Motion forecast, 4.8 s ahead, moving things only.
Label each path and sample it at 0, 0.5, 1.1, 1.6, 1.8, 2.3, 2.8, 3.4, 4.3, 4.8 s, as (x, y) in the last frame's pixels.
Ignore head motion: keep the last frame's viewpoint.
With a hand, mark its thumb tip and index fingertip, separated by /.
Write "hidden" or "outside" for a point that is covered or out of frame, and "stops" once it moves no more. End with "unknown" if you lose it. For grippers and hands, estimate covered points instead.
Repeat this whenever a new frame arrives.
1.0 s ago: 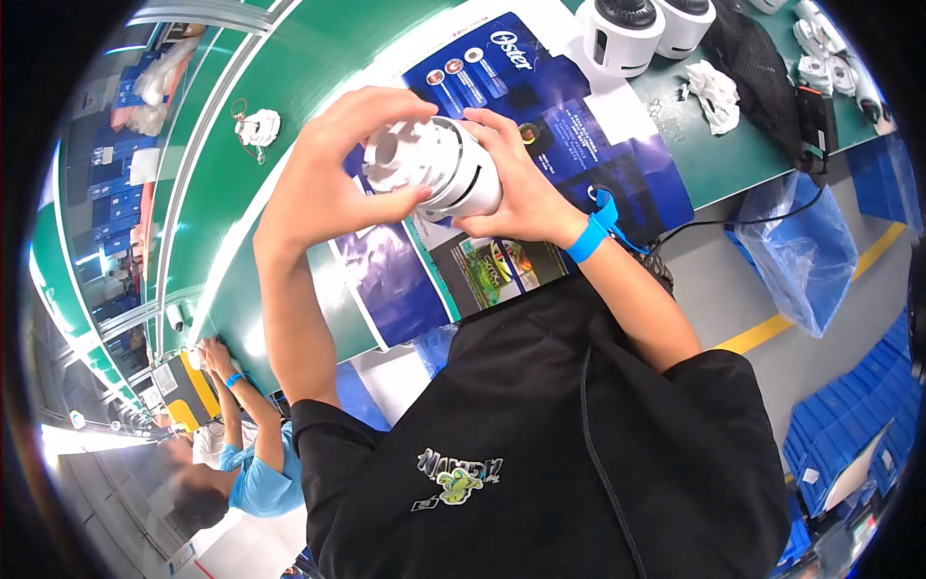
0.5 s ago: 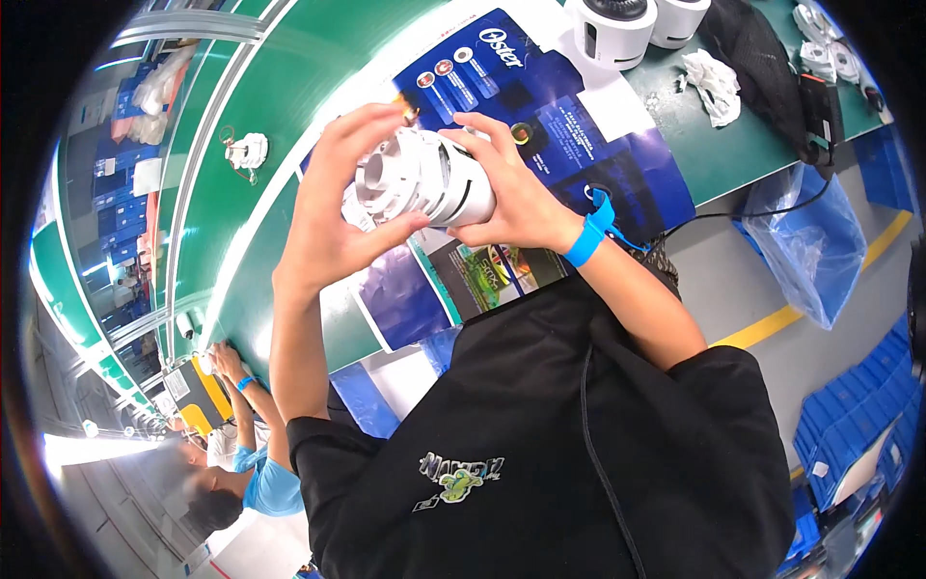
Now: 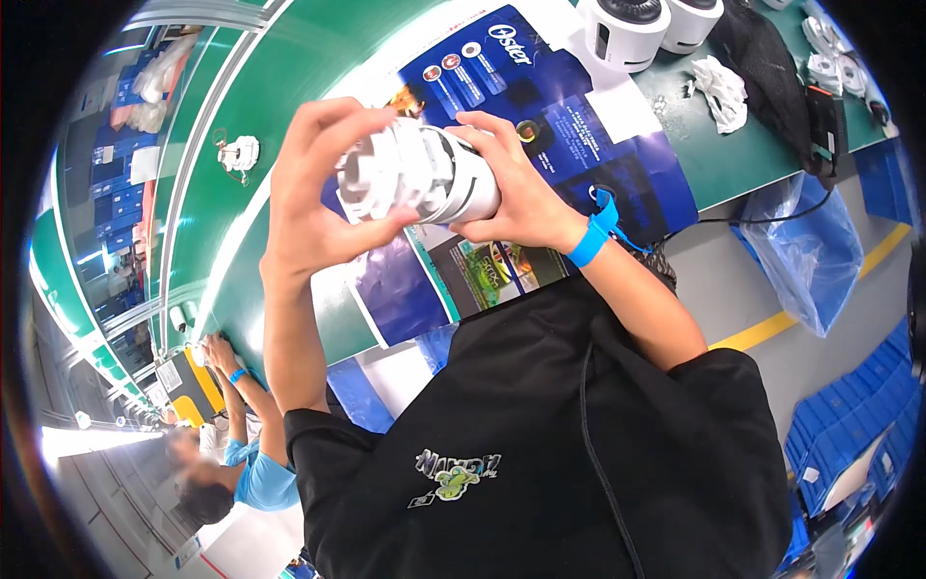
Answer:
white cylindrical housing with slot: (463, 179) (467, 170) (472, 162) (476, 161) (480, 158) (485, 157) (488, 170) (485, 174) (470, 192) (495, 302)
white round plastic insert: (385, 174) (401, 159) (412, 140) (434, 145) (436, 145) (452, 151) (451, 153) (455, 166) (460, 129) (522, 281)
left hand: (405, 205)/(393, 109) (426, 159)/(384, 105) (451, 125)/(402, 94) (453, 107)/(451, 100) (445, 94)/(454, 89) (442, 93)/(457, 95) (483, 143)/(477, 114) (483, 175)/(481, 131) (500, 215)/(430, 120) (552, 347)/(493, 226)
right hand: (459, 231)/(448, 132) (463, 216)/(458, 127) (456, 205)/(471, 117) (456, 206)/(475, 115) (459, 202)/(479, 112) (470, 201)/(479, 111) (464, 211)/(474, 117) (463, 219)/(466, 123) (512, 192)/(459, 137) (560, 342)/(499, 248)

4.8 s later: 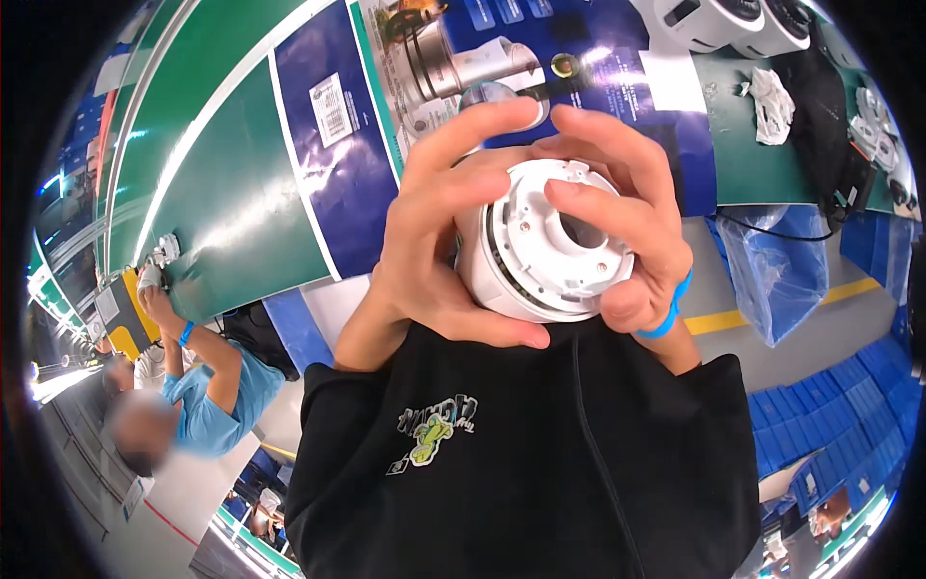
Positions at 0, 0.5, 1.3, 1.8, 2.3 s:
white cylindrical housing with slot: (521, 253) (528, 249) (521, 204) (541, 290) (538, 304)
white round plastic insert: (561, 234) (529, 196) (509, 109) (538, 171) (529, 191)
left hand: (559, 313)/(555, 159) (535, 308)/(488, 190) (527, 315)/(471, 81) (506, 417)/(492, 143) (534, 405)/(485, 169)
right hand: (605, 322)/(543, 187) (506, 351)/(574, 114) (512, 283)/(539, 83) (545, 423)/(639, 131) (560, 406)/(659, 116)

